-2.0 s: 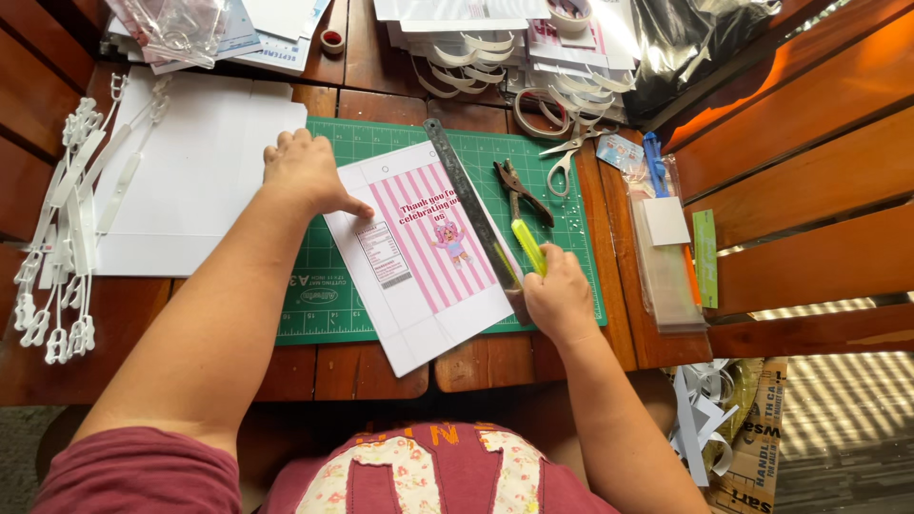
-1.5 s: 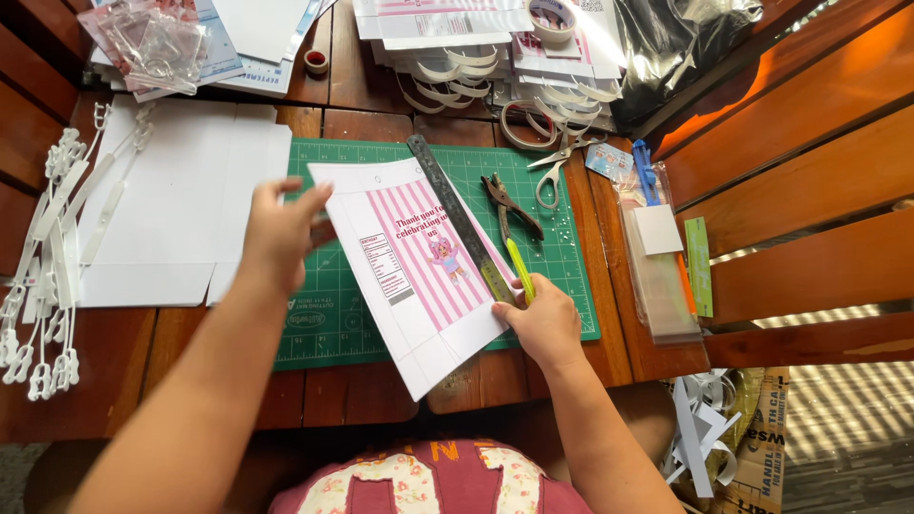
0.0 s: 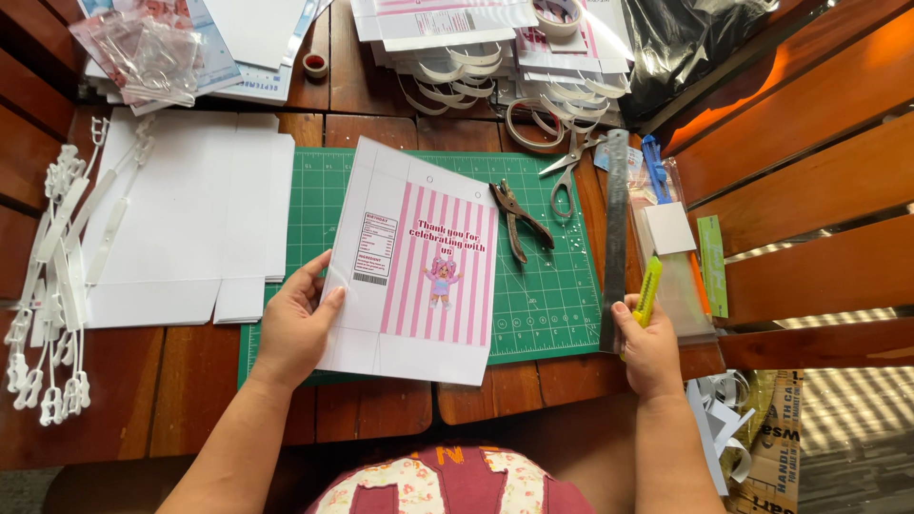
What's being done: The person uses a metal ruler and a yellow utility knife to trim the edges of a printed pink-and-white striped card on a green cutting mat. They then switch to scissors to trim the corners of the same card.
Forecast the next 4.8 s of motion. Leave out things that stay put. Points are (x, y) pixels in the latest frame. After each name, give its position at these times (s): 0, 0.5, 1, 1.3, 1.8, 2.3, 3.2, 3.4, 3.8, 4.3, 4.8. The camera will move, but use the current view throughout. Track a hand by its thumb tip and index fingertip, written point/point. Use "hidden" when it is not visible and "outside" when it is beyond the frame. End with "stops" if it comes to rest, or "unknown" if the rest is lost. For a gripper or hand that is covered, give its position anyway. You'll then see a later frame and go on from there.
pink-and-white striped printed card: (414, 264) (341, 293) (354, 300) (342, 292) (336, 291) stops
metal ruler: (615, 240) (477, 244) (438, 260) (441, 262) (445, 258) stops
yellow utility knife: (648, 293) (543, 309) (497, 303) (499, 300) (500, 295) (503, 295) (504, 297) (502, 296) (506, 317) (485, 344) (482, 344)
left hand: (335, 290)/(329, 249) (269, 248)/(291, 221) (305, 229)/(302, 185) (439, 275)/(423, 200) stops
right hand: (618, 305)/(619, 305) (523, 327)/(523, 309) (478, 328)/(484, 313) (483, 328)/(479, 311) (486, 326)/(481, 309) (488, 328)/(483, 311) (490, 326)/(485, 310) (489, 326)/(484, 311) (495, 340)/(490, 319) (481, 362)/(486, 325) (483, 362)/(486, 322)

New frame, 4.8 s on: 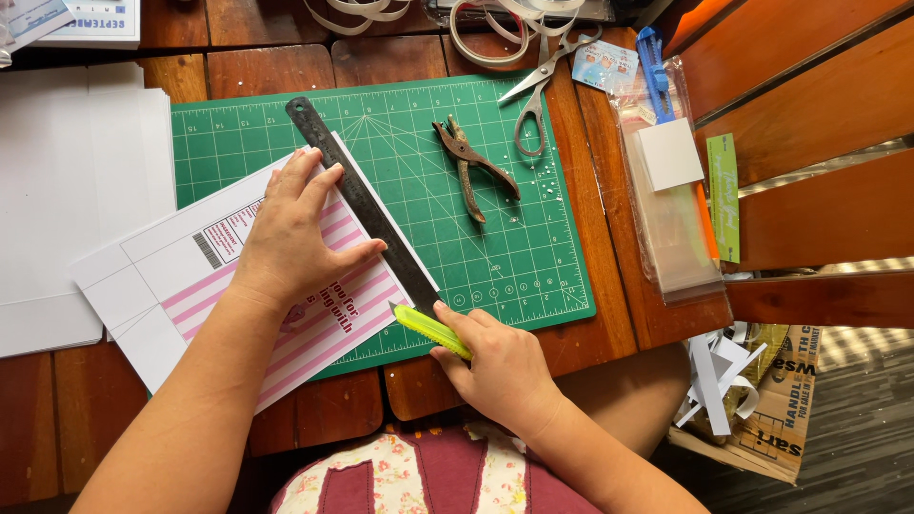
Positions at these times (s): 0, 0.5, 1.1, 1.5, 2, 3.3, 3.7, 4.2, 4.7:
yellow utility knife: (434, 331) (434, 331) (436, 330) (464, 283) (363, 168) (347, 170) (347, 182) (386, 243) (425, 301)
right hand: (435, 352)/(437, 304) (436, 349)/(436, 303) (434, 351)/(436, 303) (462, 314)/(455, 257) (370, 195)/(360, 149) (354, 181)/(344, 151) (359, 197)/(342, 167) (408, 263)/(389, 228) (448, 318)/(427, 279)

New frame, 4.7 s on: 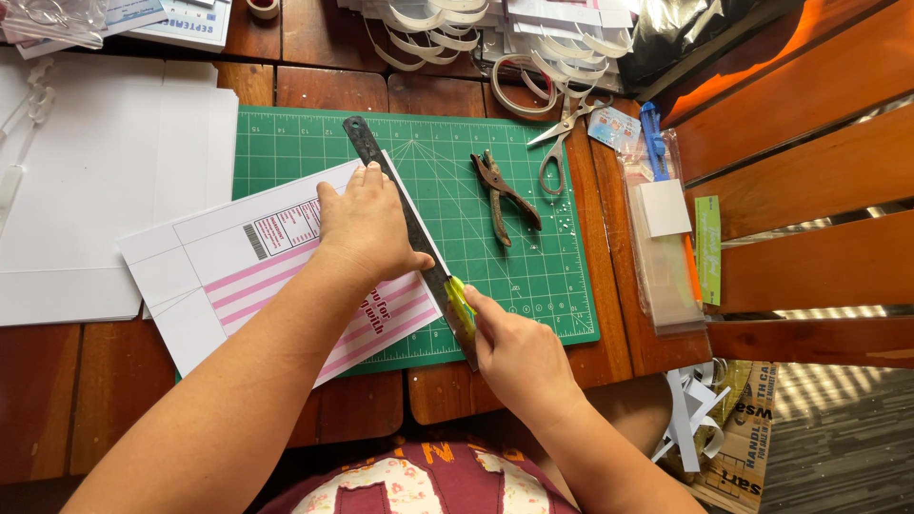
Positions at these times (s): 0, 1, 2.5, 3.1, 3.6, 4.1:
pink-and-white striped printed card: (286, 274) (296, 287) (262, 281) (192, 224) (326, 263) (332, 259)
metal ruler: (416, 243) (417, 240) (409, 258) (539, 223) (493, 211) (432, 231)
yellow utility knife: (463, 310) (497, 315) (480, 327) (566, 315) (562, 321) (484, 304)
left hand: (436, 260)/(385, 180) (329, 289)/(270, 259) (220, 374)/(182, 368) (56, 277)/outside (207, 217)/(142, 143) (228, 215)/(170, 135)
right hand: (483, 327)/(465, 290) (467, 361)/(499, 337) (483, 374)/(496, 369) (550, 360)/(544, 326) (537, 364)/(530, 332) (475, 343)/(479, 315)

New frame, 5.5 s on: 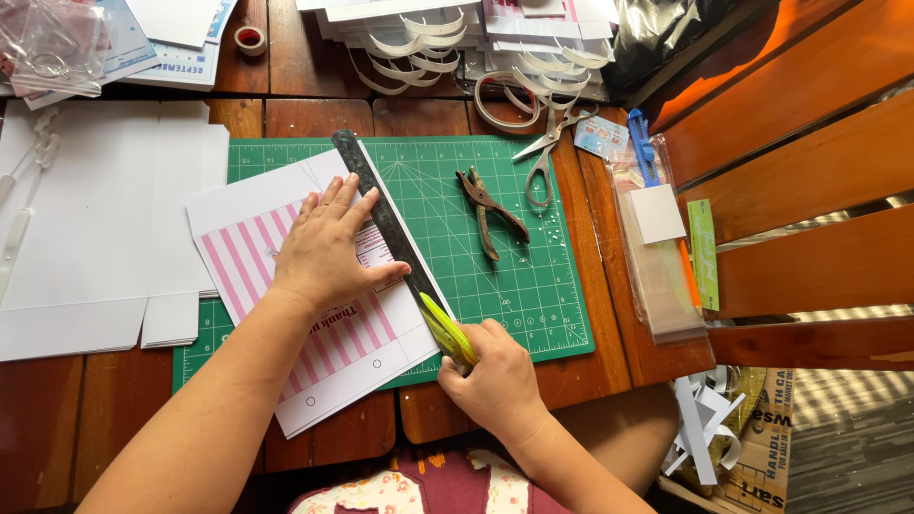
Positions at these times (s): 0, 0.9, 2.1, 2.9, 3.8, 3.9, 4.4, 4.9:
yellow utility knife: (450, 330) (449, 330) (448, 344) (446, 341) (447, 340) (448, 340) (476, 301) (392, 186)
right hand: (451, 364)/(453, 339) (452, 363)/(451, 335) (455, 364)/(457, 328) (455, 364)/(456, 332) (456, 364)/(456, 332) (455, 365)/(457, 333) (456, 329)/(463, 293) (399, 208)/(394, 171)

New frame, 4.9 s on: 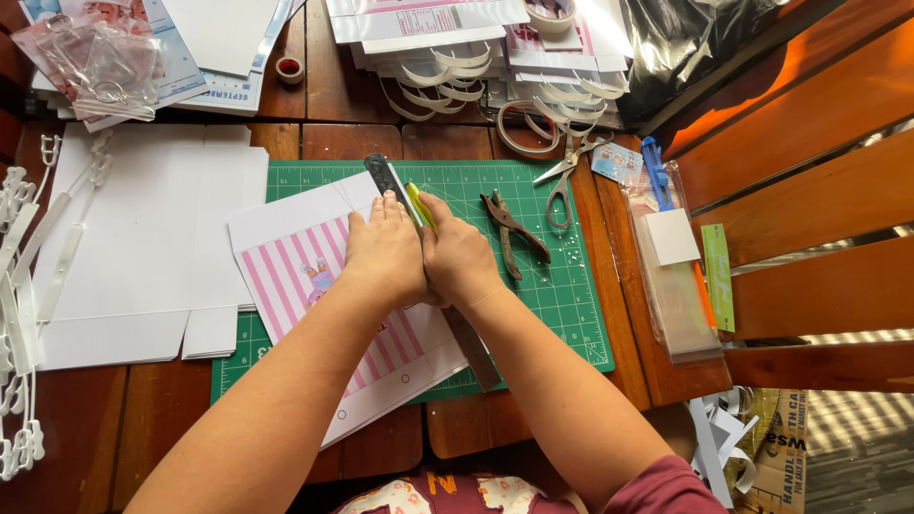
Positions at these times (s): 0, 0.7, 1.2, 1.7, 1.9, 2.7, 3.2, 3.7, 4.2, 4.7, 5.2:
yellow utility knife: (421, 208) (410, 208) (414, 215) (427, 243) (440, 270) (484, 353) (511, 348) (490, 337) (486, 336) (488, 332) (493, 333)
left hand: (445, 293)/(400, 208) (426, 265)/(403, 205) (427, 245)/(406, 205) (431, 266)/(401, 207) (446, 298)/(404, 208) (459, 307)/(405, 208) (450, 314)/(392, 210) (312, 392)/(266, 378) (310, 368)/(255, 357) (320, 355)/(267, 355) (315, 346)/(262, 342)
right hand: (428, 229)/(423, 194) (415, 226)/(407, 197) (426, 230)/(415, 203) (439, 263)/(427, 228) (457, 293)/(443, 258) (505, 379)/(491, 338) (522, 383)/(522, 334) (469, 386)/(494, 353) (477, 379)/(495, 347) (481, 380)/(496, 358) (488, 384)/(491, 343)

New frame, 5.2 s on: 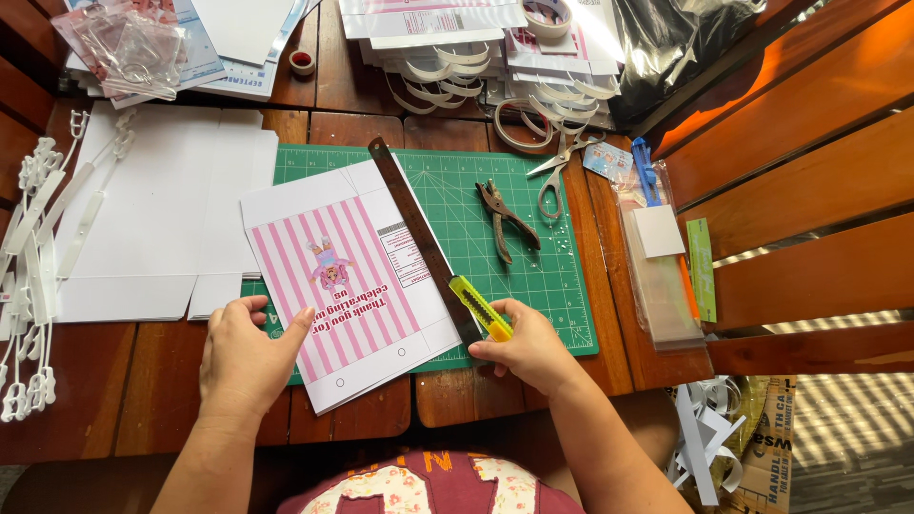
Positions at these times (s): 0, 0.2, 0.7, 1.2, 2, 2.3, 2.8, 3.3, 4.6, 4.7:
pink-and-white striped printed card: (353, 277) (350, 277) (363, 275) (306, 288) (319, 273) stops
metal ruler: (430, 253) (424, 259) (425, 260) (478, 253) (415, 284) stops
yellow utility knife: (481, 310) (476, 321) (479, 327) (512, 330) (477, 347) (480, 352) stops
left hand: (312, 311)/(262, 307) (314, 318)/(262, 310) (306, 329)/(277, 286) (179, 256)/(221, 205) (425, 308)/(408, 250) (427, 321)/(402, 255) stops
right hand: (474, 357)/(479, 320) (458, 363)/(472, 323) (461, 361)/(464, 340) (489, 364)/(491, 326) (460, 386)/(457, 350) (466, 386)/(462, 359) (469, 386)/(467, 371) stops

